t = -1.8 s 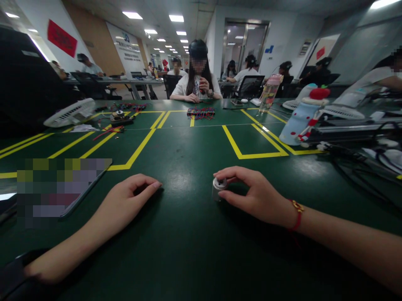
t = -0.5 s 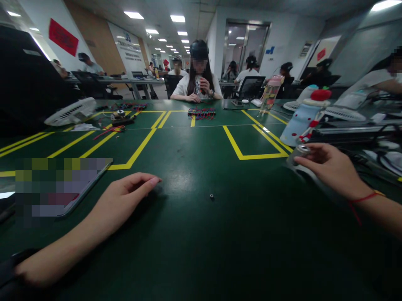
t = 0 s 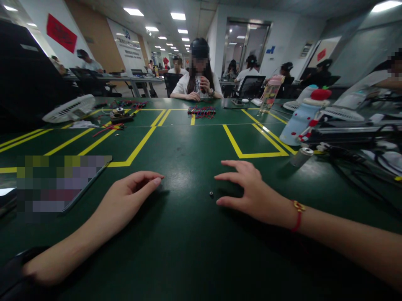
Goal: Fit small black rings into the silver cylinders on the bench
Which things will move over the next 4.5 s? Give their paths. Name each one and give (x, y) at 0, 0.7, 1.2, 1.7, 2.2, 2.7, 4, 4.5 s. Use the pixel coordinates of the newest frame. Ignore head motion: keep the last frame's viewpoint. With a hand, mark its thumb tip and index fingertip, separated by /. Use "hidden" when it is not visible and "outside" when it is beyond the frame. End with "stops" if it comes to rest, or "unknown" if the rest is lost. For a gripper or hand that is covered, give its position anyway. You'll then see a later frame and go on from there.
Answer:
silver cylinder: (301, 157) (301, 157) (301, 157) (301, 157) (279, 159) (219, 187) (304, 159) (305, 159)
left hand: (161, 179)/(162, 179) (162, 179)/(162, 179) (163, 179)/(162, 179) (163, 180)/(163, 180) (165, 181)/(164, 180) (184, 184)/(184, 178) (155, 178)/(156, 183) (157, 181)/(158, 186)
right hand: (223, 198)/(220, 181) (305, 148)/(309, 149) (304, 148)/(308, 147) (302, 151)/(306, 148) (279, 168)/(283, 150) (222, 202)/(219, 169) (299, 162)/(305, 151) (218, 202)/(215, 191)

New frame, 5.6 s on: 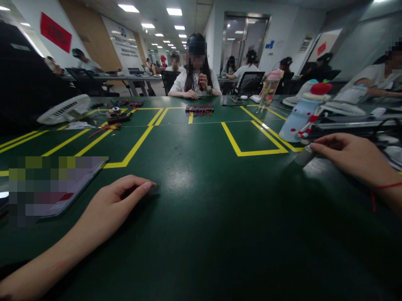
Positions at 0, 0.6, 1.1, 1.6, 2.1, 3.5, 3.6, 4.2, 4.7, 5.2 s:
silver cylinder: (305, 156) (305, 156) (230, 180) (220, 185) (223, 185) (302, 155) stops
small black ring: hidden hidden (235, 171) (222, 178) (213, 194) hidden hidden (305, 147) (307, 146) (294, 147)
left hand: (153, 183)/(155, 188) (153, 185)/(154, 188) (154, 185)/(154, 188) (206, 181)/(210, 176) (211, 191)/(214, 192) (159, 182)/(160, 186) (160, 183)/(161, 187) (163, 190)/(167, 194) stops
right hand: (312, 147)/(317, 146) (310, 150)/(314, 148) (239, 184)/(236, 170) (223, 199)/(222, 173) (225, 196)/(221, 177) (284, 149)/(282, 147) (304, 145)/(305, 144) (307, 146)/(311, 147) stops

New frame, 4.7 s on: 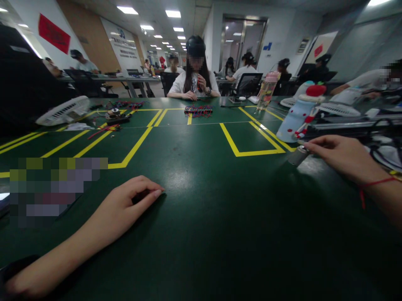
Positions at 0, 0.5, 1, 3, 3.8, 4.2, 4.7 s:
silver cylinder: (298, 156) (298, 156) (269, 157) (299, 157) stops
small black ring: (303, 146) (290, 147) (275, 148) (209, 195) hidden hidden hidden
left hand: (162, 192)/(164, 193) (161, 192)/(164, 194) (163, 193)/(165, 193) (157, 184)/(159, 187) (158, 187)/(160, 189) (157, 190)/(159, 189) (157, 191)/(159, 190)
right hand: (306, 146)/(308, 146) (304, 147)/(307, 148) (271, 161)/(275, 148) (289, 159)/(300, 141) (303, 148)/(305, 147) (306, 148)/(310, 147) (305, 148)/(309, 149)

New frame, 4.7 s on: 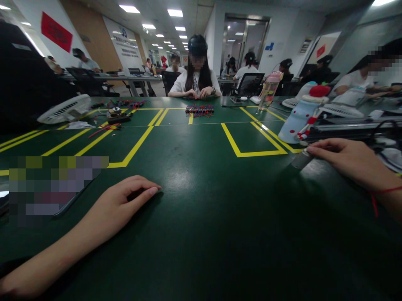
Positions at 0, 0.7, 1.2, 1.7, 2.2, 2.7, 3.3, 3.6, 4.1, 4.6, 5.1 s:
silver cylinder: (302, 159) (302, 159) (302, 159) (302, 159) (302, 159) (302, 159) (224, 185) (216, 188) (219, 189) (270, 161) (298, 157)
small black ring: hidden (309, 148) hidden hidden hidden hidden (227, 177) (217, 181) (209, 187) (208, 197) (208, 197)
left hand: (158, 191)/(159, 190) (157, 191)/(159, 191) (157, 192)/(159, 191) (158, 192)/(160, 191) (157, 192)/(159, 191) (157, 192)/(159, 192) (158, 192)/(160, 192) (179, 186)/(180, 182) (207, 188)/(208, 188) (163, 178)/(165, 178) (153, 182)/(155, 185)
right hand: (308, 150)/(312, 151) (311, 146)/(307, 146) (311, 147)/(304, 149) (310, 148)/(306, 146) (308, 153)/(305, 147) (307, 156)/(305, 147) (229, 195)/(226, 179) (217, 205)/(217, 174) (219, 201)/(215, 179) (267, 167)/(269, 152) (239, 192)/(231, 169)

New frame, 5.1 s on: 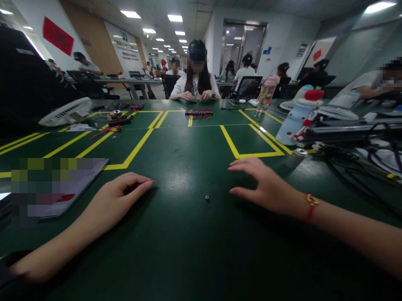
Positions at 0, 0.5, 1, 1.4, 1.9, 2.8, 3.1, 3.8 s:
silver cylinder: (296, 158) (296, 158) (296, 158) (296, 158) (296, 158) (294, 158) (240, 176) (216, 190)
small black ring: (207, 198) hidden hidden hidden hidden hidden (244, 166) (216, 179)
left hand: (154, 182)/(155, 186) (155, 183)/(157, 188) (157, 185)/(157, 188) (155, 184)/(157, 188) (155, 185)/(156, 189) (155, 186)/(154, 187) (156, 186)/(155, 187) (215, 178)/(216, 178)
right hand: (238, 192)/(229, 170) (289, 149)/(286, 146) (302, 150)/(301, 149) (305, 148)/(305, 149) (302, 150)/(302, 150) (294, 156)/(302, 150) (245, 181)/(246, 164) (217, 202)/(216, 176)

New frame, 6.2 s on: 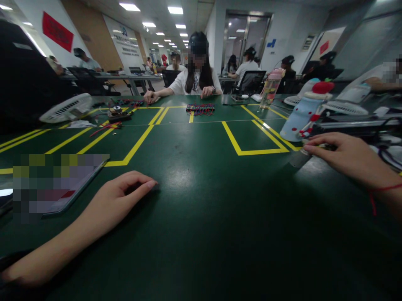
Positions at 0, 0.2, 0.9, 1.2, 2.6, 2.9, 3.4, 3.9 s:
silver cylinder: (300, 157) (300, 157) (300, 157) (300, 157) (214, 187) (216, 187) stops
small black ring: hidden hidden hidden hidden (215, 180) (217, 177) (211, 177) (209, 195)
left hand: (156, 184)/(155, 187) (156, 184)/(156, 186) (157, 184)/(157, 186) (157, 185)/(156, 187) (192, 184)/(196, 177) (214, 175)/(215, 178) (212, 179)/(212, 178) (205, 187)/(204, 184)
right hand: (306, 146)/(307, 145) (305, 149)/(304, 147) (307, 148)/(309, 147) (311, 150)/(305, 146) (216, 206)/(216, 171) (218, 202)/(215, 175) (219, 199)/(214, 178) (220, 199)/(215, 179)

